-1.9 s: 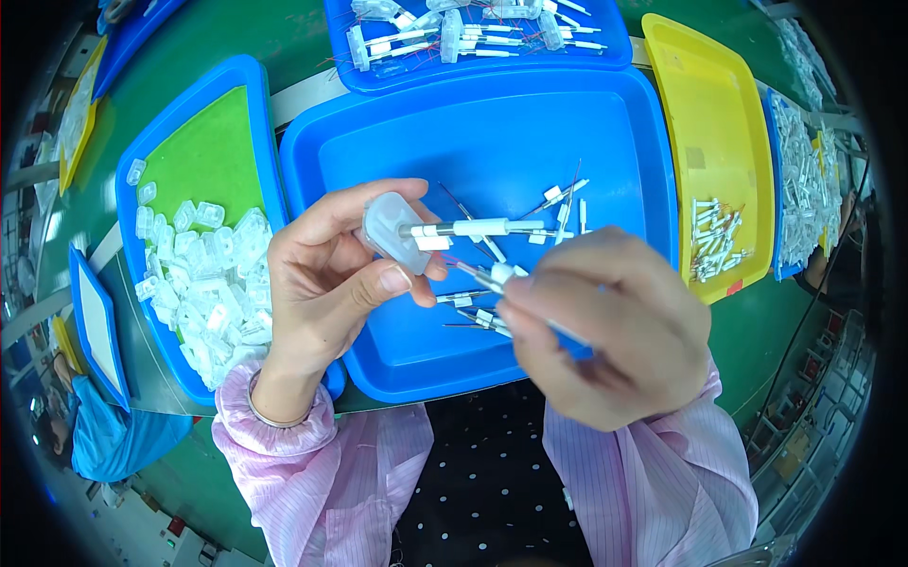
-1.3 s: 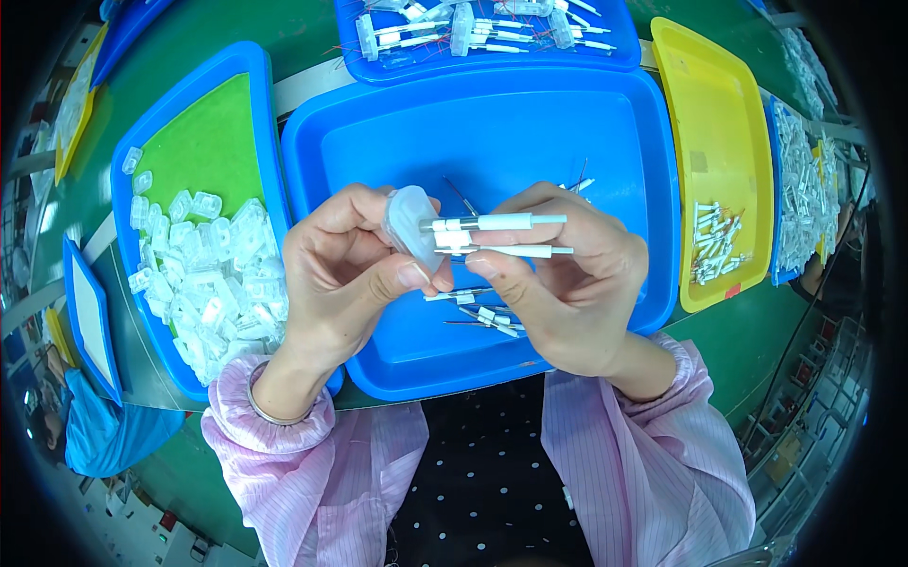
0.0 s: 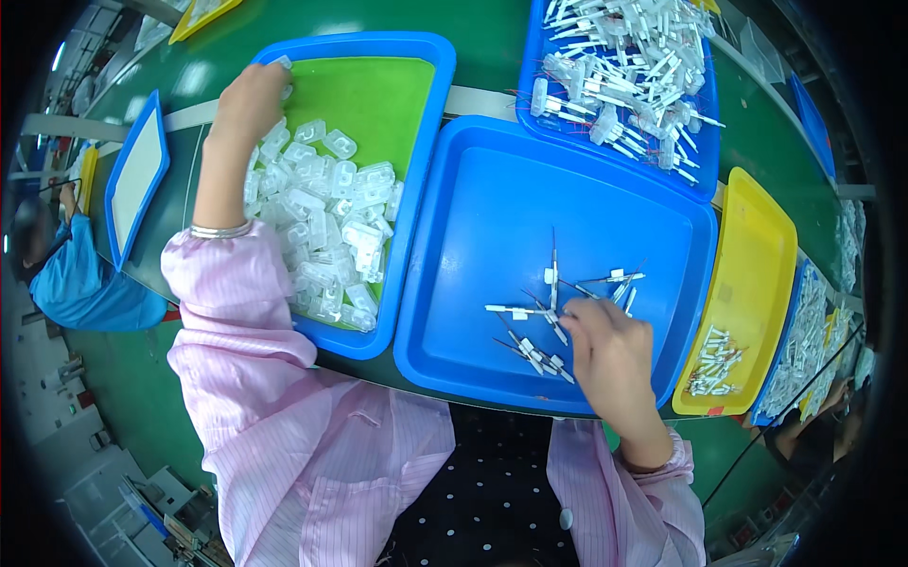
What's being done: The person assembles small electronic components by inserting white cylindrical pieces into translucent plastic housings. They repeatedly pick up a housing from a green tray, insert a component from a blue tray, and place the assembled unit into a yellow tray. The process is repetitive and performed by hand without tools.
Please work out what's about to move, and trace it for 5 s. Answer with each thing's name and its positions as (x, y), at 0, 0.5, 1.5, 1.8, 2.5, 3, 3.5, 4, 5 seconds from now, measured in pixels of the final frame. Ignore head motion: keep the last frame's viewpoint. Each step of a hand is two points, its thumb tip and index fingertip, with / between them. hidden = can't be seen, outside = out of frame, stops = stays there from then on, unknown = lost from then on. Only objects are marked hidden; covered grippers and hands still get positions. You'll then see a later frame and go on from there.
translucent plastic housing: (285, 92) (552, 209) (560, 256) (562, 257) (552, 261) (551, 245) (548, 255) (530, 269) (550, 229)
white cylindrical wired component: (590, 296) (632, 290) (630, 293) (629, 300) (618, 305) (628, 296) (595, 275) (567, 282) (579, 247)
left hand: (267, 97)/(278, 80) (546, 208)/(562, 170) (554, 254)/(585, 218) (561, 266)/(587, 220) (545, 268)/(582, 230) (544, 249)/(572, 211) (549, 278)/(570, 230) (533, 296)/(544, 250) (545, 240)/(567, 197)
right hand: (576, 324)/(582, 320) (623, 299)/(639, 288) (624, 292)/(623, 284) (629, 301)/(621, 297) (614, 307)/(615, 308) (616, 297)/(622, 295) (607, 284)/(608, 275) (573, 302)/(589, 291) (732, 350)/(734, 352)

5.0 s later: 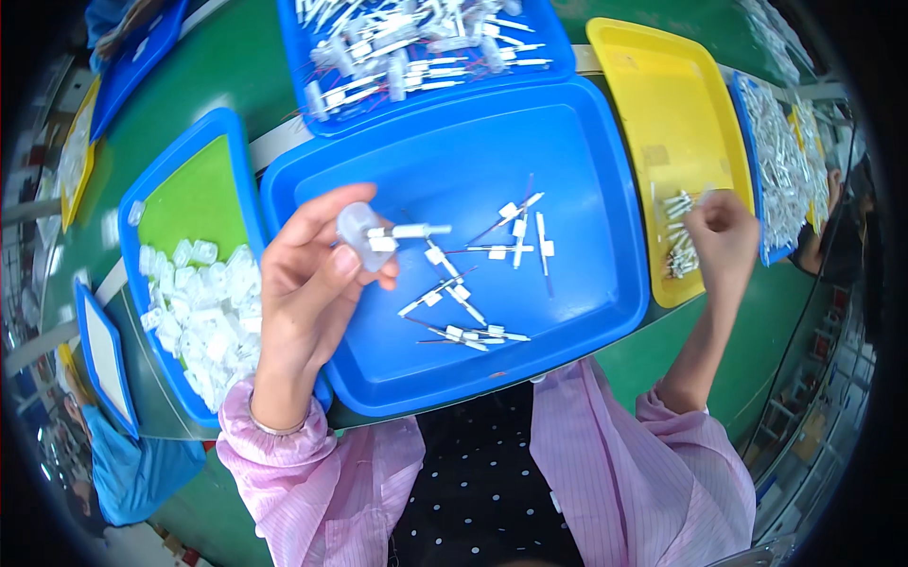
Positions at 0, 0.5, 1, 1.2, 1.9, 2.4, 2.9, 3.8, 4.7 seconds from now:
translucent plastic housing: (365, 235) (361, 257) (365, 254) (363, 256) (363, 252) (418, 176) outside hidden hidden
white cylindrical wired component: (404, 232) (410, 258) (426, 258) (425, 265) (430, 241) (472, 140) hidden hidden hidden
white cylindrical wired component: (695, 207) (510, 242) (456, 301) (467, 280) (438, 261) (484, 159) hidden hidden hidden
translucent plastic housing: (136, 213) (136, 213) (136, 213) (136, 213) (136, 213) (136, 213) (141, 212) (382, 235) (330, 255)
white cylindrical wired component: (440, 258) (440, 258) (440, 258) (440, 258) (440, 258) (440, 258) (440, 258) (376, 271) (439, 240)
left hand: (354, 256)/(367, 191) (358, 280)/(370, 192) (372, 289)/(372, 205) (370, 292)/(373, 215) (380, 277)/(354, 226) (280, 200)/(269, 157) (136, 219)/(133, 211) (375, 269)/(371, 201) (311, 277)/(333, 208)
right hand: (695, 210)/(699, 210) (493, 270)/(497, 230) (461, 308)/(454, 277) (463, 299)/(455, 260) (404, 262)/(404, 254) (462, 170)/(465, 168) outside (397, 270)/(373, 264) (458, 248)/(450, 231)

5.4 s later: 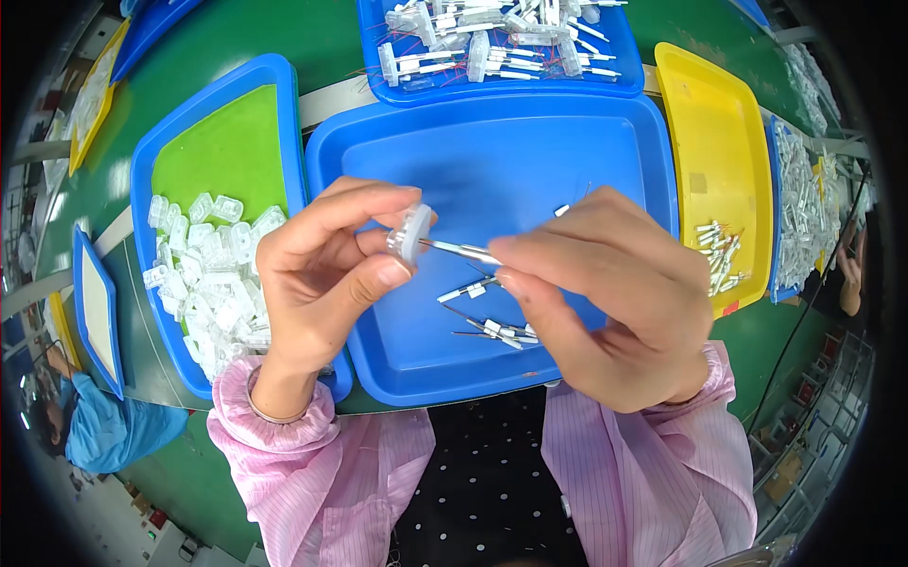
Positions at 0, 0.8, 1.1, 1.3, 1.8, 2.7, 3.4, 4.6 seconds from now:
translucent plastic housing: (411, 235) (425, 284) (397, 235) (411, 235) (412, 245) (412, 223) (409, 225) (387, 208)
white cylindrical wired component: (482, 255) (457, 285) (448, 231) (460, 235) (456, 245) (449, 222) (445, 224) (420, 180)
white cylindrical wired component: hidden hidden hidden hidden hidden hidden (737, 182) (574, 231)
left hand: (410, 268)/(409, 187) (438, 316)/(422, 261) (400, 260)/(384, 213) (412, 261)/(403, 214) (410, 265)/(402, 222) (408, 242)/(398, 204) (404, 241)/(395, 210) (356, 219)/(393, 180)
right hand: (529, 266)/(518, 244) (490, 292)/(487, 276) (683, 155)/(678, 154) (747, 169)/(751, 158) (689, 220)/(697, 211) (676, 209)/(677, 219) (733, 189)/(734, 191) (575, 237)/(580, 219)

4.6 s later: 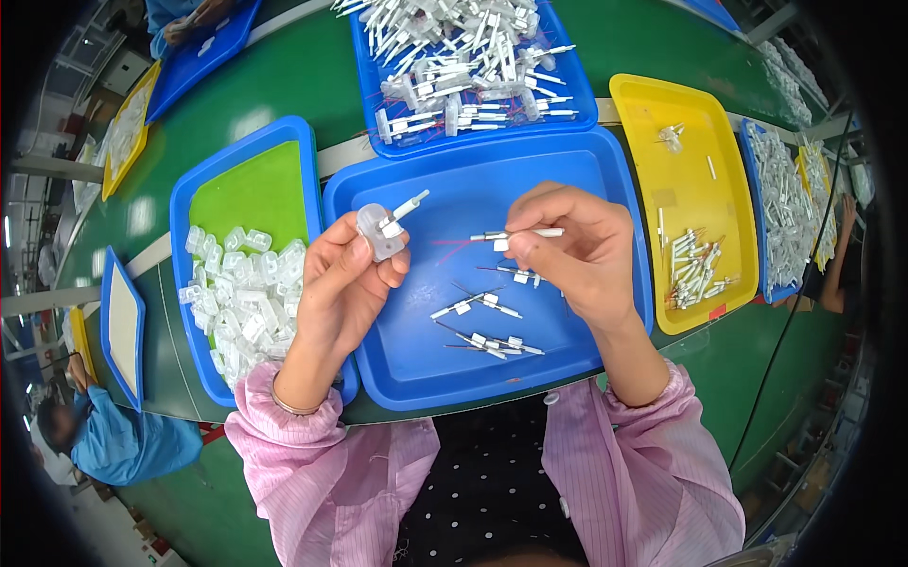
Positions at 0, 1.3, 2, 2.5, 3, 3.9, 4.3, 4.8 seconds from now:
translucent plastic housing: (379, 231) (400, 249) (415, 269) (424, 259) (418, 258) hidden hidden hidden
white cylindrical wired component: (403, 211) (448, 254) (460, 273) (473, 253) (467, 258) hidden hidden hidden
white cylindrical wired component: (514, 237) (463, 275) (490, 270) (486, 244) (473, 263) hidden hidden hidden
translucent housing with two wired rods: hidden hidden hidden hidden hidden (671, 137) (678, 193) (609, 260)
left hand: (358, 240)/(386, 213) (391, 264)/(404, 231) (411, 287)/(426, 246) (429, 286)/(421, 248) (426, 284)/(415, 246) (584, 128)/(587, 98) (662, 214)/(657, 169) (579, 290)/(596, 227)
right hand: (516, 242)/(516, 227) (492, 292)/(479, 276) (477, 289)/(477, 266) (466, 264)/(461, 252) (451, 270)/(454, 259) (672, 147)/(676, 152) (661, 222)/(684, 215) (623, 289)/(642, 255)

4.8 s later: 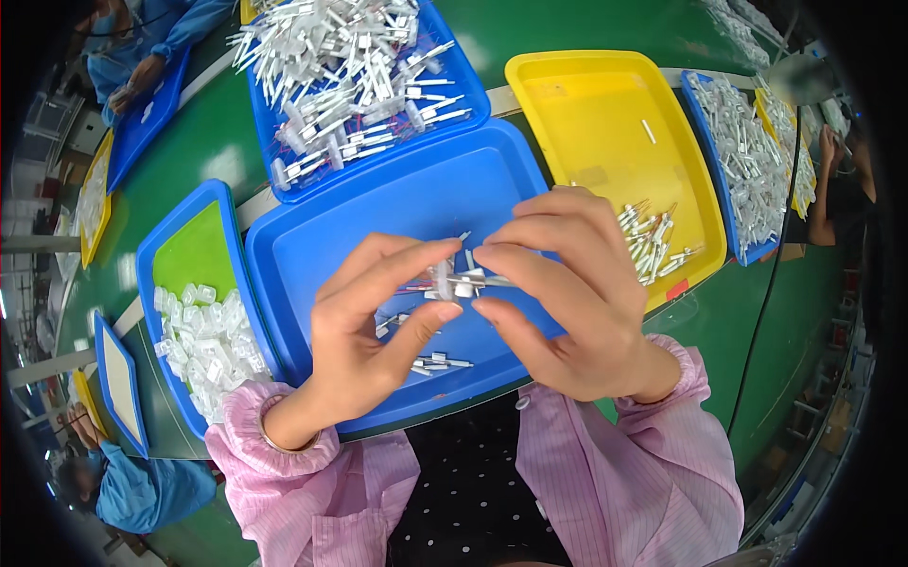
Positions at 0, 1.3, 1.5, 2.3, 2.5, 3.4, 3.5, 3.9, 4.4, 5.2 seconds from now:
translucent housing with two wired rods: (451, 281) (427, 296) (429, 293) (391, 250) (390, 259) (425, 294) (426, 298) (421, 293) (428, 304) (423, 289)
short white sleeve tube: (648, 130) (648, 130) (648, 130) (638, 126) (531, 165) (467, 280) stops
left hand: (454, 309)/(452, 242) (425, 317)/(420, 281) (424, 316)/(419, 281) (371, 256)/(373, 218) (371, 264)/(372, 225) (421, 322)/(404, 267) (422, 324)/(405, 273) (421, 321)/(404, 264) (425, 322)/(409, 278) (419, 315)/(402, 266)
right hand: (500, 301)/(500, 265) (457, 292)/(461, 287) (462, 291)/(463, 286) (638, 125)/(642, 120) (547, 174)/(536, 162) (484, 293)/(480, 264) (482, 297)/(478, 264) (484, 295)/(469, 267) (466, 298)/(454, 281) (463, 291)/(462, 266)

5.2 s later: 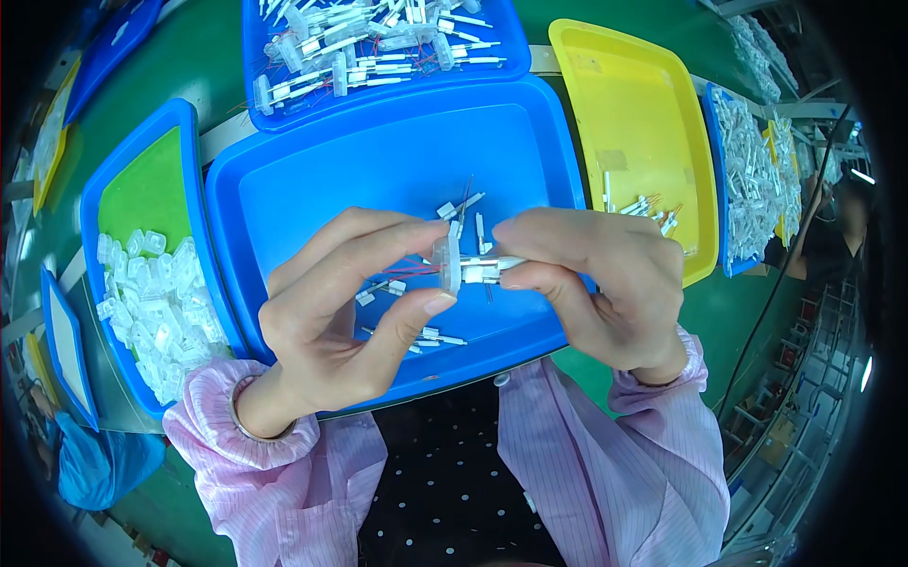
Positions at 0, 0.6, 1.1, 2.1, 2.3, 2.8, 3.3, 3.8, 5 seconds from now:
translucent housing with two wired rods: (458, 264) (452, 262) (447, 260) (457, 262) (454, 256) (434, 243) (418, 254) (417, 257) (459, 274)
short white sleeve tube: (508, 262) (514, 254) (494, 248) (516, 243) (525, 235) (547, 215) (608, 211) (580, 220) hidden
left hand: (444, 294)/(436, 230) (438, 293)/(424, 223) (430, 291)/(429, 216) (441, 288)/(439, 226) (439, 286)/(431, 218) (419, 276)/(408, 198) (392, 283)/(388, 202) (395, 286)/(380, 205) (443, 296)/(441, 240)
right hand: (509, 272)/(516, 241) (520, 270)/(524, 230) (523, 257)/(519, 232) (499, 267)/(496, 232) (499, 267)/(498, 233) (556, 239)/(550, 202) (589, 222)/(586, 203) (577, 247)/(580, 208) (493, 280)/(493, 248)

